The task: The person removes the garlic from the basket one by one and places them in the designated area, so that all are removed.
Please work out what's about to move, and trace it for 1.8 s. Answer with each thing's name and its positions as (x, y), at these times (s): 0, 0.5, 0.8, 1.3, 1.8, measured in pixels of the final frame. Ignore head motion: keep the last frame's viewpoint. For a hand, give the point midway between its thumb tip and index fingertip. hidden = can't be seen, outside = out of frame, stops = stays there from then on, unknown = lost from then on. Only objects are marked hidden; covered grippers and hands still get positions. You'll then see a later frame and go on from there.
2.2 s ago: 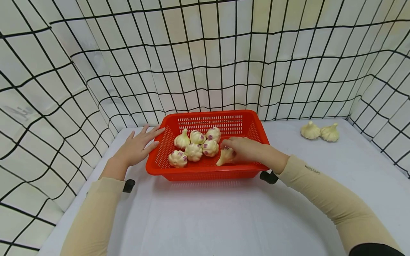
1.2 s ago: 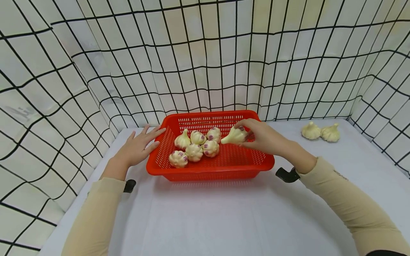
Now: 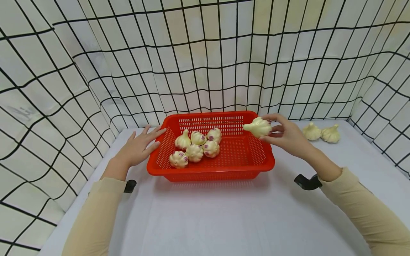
white garlic bulb: (259, 127) (266, 128) (275, 127) (289, 122) (300, 121)
right hand: (249, 129) (256, 129) (265, 128) (280, 124) (289, 118)

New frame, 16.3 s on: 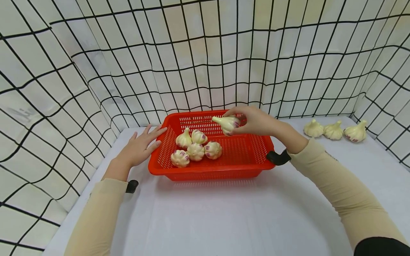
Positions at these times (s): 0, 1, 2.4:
white garlic bulb: (229, 124) (250, 118) (296, 122)
right hand: (215, 127) (239, 119) (283, 123)

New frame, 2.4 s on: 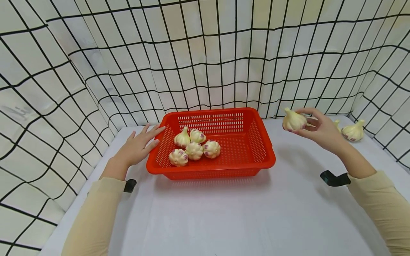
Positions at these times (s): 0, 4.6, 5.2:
white garlic bulb: (295, 122) hidden (323, 142)

